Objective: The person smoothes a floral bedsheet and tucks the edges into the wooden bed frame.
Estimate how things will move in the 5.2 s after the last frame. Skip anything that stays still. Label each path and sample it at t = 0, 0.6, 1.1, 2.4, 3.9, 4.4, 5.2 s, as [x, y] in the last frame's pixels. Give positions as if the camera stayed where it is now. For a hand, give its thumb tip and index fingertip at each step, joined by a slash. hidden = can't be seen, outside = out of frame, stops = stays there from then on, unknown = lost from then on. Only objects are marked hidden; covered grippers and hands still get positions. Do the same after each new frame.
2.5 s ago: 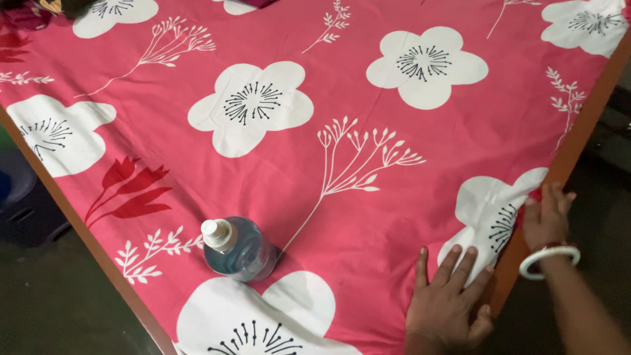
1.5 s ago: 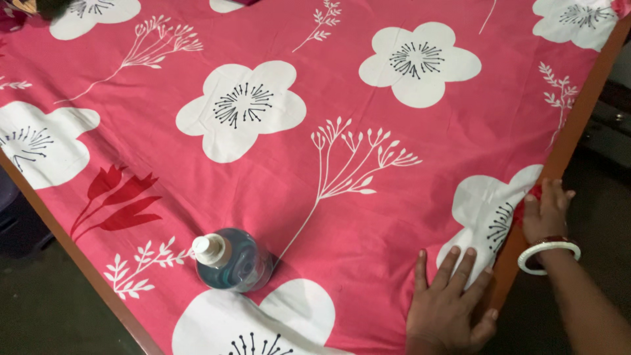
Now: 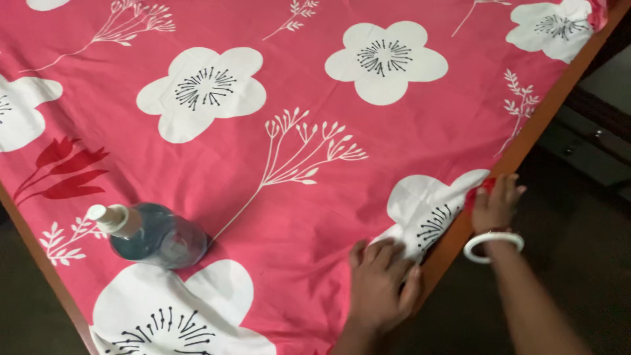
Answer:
pink floral bedsheet: [271, 143] [283, 135] [286, 138] [289, 124] [272, 153] [263, 160] [272, 154]
small red cloth: [481, 192] [487, 220] [509, 185] hidden [477, 208] [502, 151] [503, 162]
left hand: [418, 278]/[416, 259] [501, 258]/[478, 218] [500, 251]/[478, 207] [507, 248]/[479, 197] [494, 268]/[461, 214] [496, 263]/[461, 208] [500, 261]/[466, 208]
right hand: [481, 191]/[504, 178] [480, 224]/[502, 208] [507, 186]/[527, 168] [469, 232]/[488, 210] [467, 215]/[491, 193] [498, 151]/[522, 132] [495, 167]/[514, 147]

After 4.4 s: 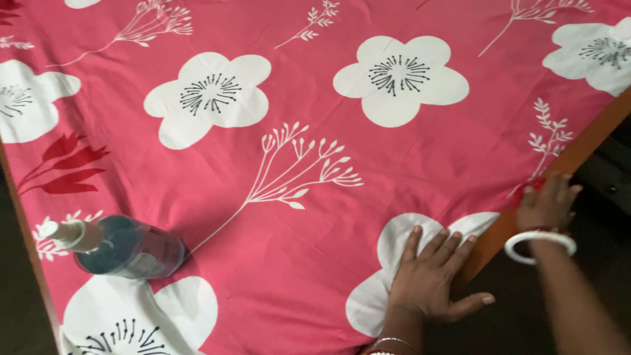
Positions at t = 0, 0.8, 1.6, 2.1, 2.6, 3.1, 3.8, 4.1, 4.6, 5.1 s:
pink floral bedsheet: [278, 153] [288, 149] [307, 147] [285, 133] [321, 114] [332, 106] [314, 121] [309, 124] [317, 115] [323, 113]
small red cloth: [532, 188] [530, 200] [483, 284] [459, 256] [556, 220] [586, 194] [535, 190] [535, 168] [571, 134] [540, 168]
left hand: [492, 302]/[466, 238] [497, 301]/[472, 238] [484, 336]/[479, 269] [415, 305]/[414, 258] [544, 259]/[545, 209] [559, 241]/[552, 196] [540, 223]/[524, 185] [550, 182]/[528, 156] [561, 184]/[530, 149] [568, 179]/[537, 145]
right hand: [527, 187]/[559, 172] [520, 204]/[547, 186] [465, 285]/[500, 270] [458, 252]/[495, 244] [540, 211]/[583, 209] [578, 188]/[627, 183] [528, 190]/[559, 178] [530, 165]/[561, 149] [567, 127]/[599, 114] [527, 177]/[556, 157]

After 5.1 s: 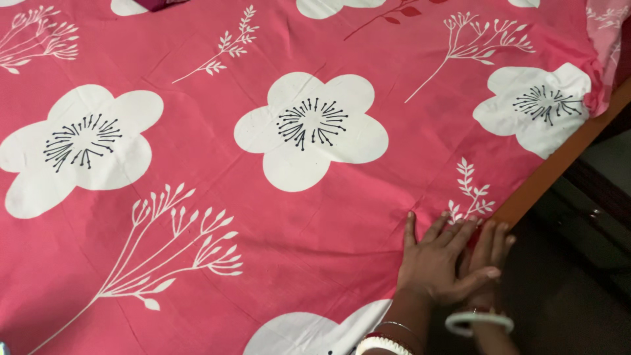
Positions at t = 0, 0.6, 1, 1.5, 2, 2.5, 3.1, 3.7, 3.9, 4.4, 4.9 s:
pink floral bedsheet: [217, 177] [208, 175] [210, 175] [203, 195] [200, 189] [202, 185] [209, 182] [234, 162] [233, 171] [245, 177] [247, 179]
small red cloth: [476, 235] [479, 229] [512, 194] [492, 208] [471, 223] [510, 180] [473, 238] [502, 207] [510, 200] [531, 178] [536, 176]
left hand: [500, 276]/[469, 218] [480, 298]/[457, 237] [484, 293]/[459, 233] [489, 294]/[462, 236] [477, 297]/[451, 234] [485, 282]/[456, 225] [486, 289]/[459, 231] [532, 243]/[510, 195] [531, 252]/[507, 195] [540, 255]/[508, 197] [541, 255]/[509, 202]
right hand: [463, 245]/[492, 224] [482, 221]/[515, 205] [512, 189]/[547, 174] [442, 266]/[475, 242] [467, 221]/[496, 201] [506, 174]/[541, 158] [463, 241]/[491, 219] [494, 195]/[533, 183] [504, 192]/[542, 178] [534, 168]/[572, 156] [496, 219]/[524, 195]

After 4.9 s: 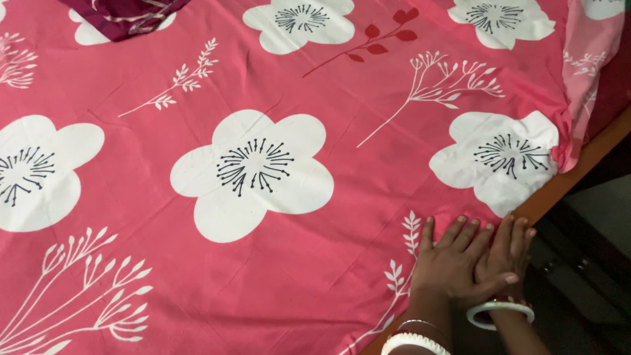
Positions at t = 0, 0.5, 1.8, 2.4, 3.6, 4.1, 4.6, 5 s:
pink floral bedsheet: [227, 192] [222, 202] [224, 193] [254, 139] [288, 123] [294, 129] [284, 126] [264, 124]
small red cloth: [525, 196] [530, 194] [524, 199] [468, 283] hidden [455, 330] [465, 346] outside
left hand: [516, 283]/[489, 225] [520, 290]/[488, 228] [518, 284]/[488, 223] [447, 315]/[449, 265] [426, 327]/[444, 284] [413, 339]/[434, 294] outside/[451, 321] outside/[408, 314]
right hand: [480, 239]/[510, 216] [534, 186]/[565, 172] [527, 191]/[568, 180] [458, 277]/[505, 279] [532, 309]/[585, 325] [446, 325]/[490, 336] [465, 340]/outside outside

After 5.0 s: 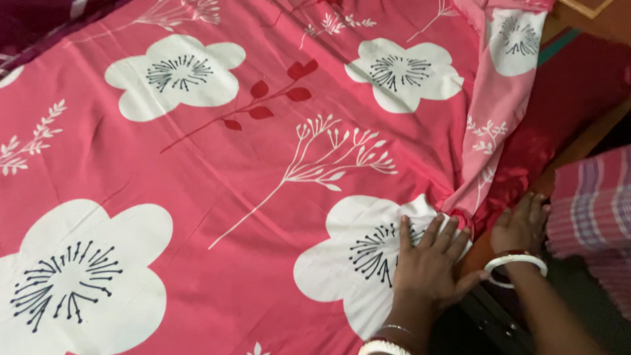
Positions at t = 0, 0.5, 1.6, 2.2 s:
pink floral bedsheet: [202, 202] [195, 205] [201, 217] [185, 235]
small red cloth: [503, 211] [485, 239] hidden [476, 251]
left hand: [490, 275]/[465, 228] [491, 297]/[458, 237] [496, 308]/[464, 249] [479, 317]/[447, 260]
right hand: [506, 211]/[532, 193] [486, 239]/[512, 220] [515, 218]/[545, 194] [475, 250]/[502, 231]

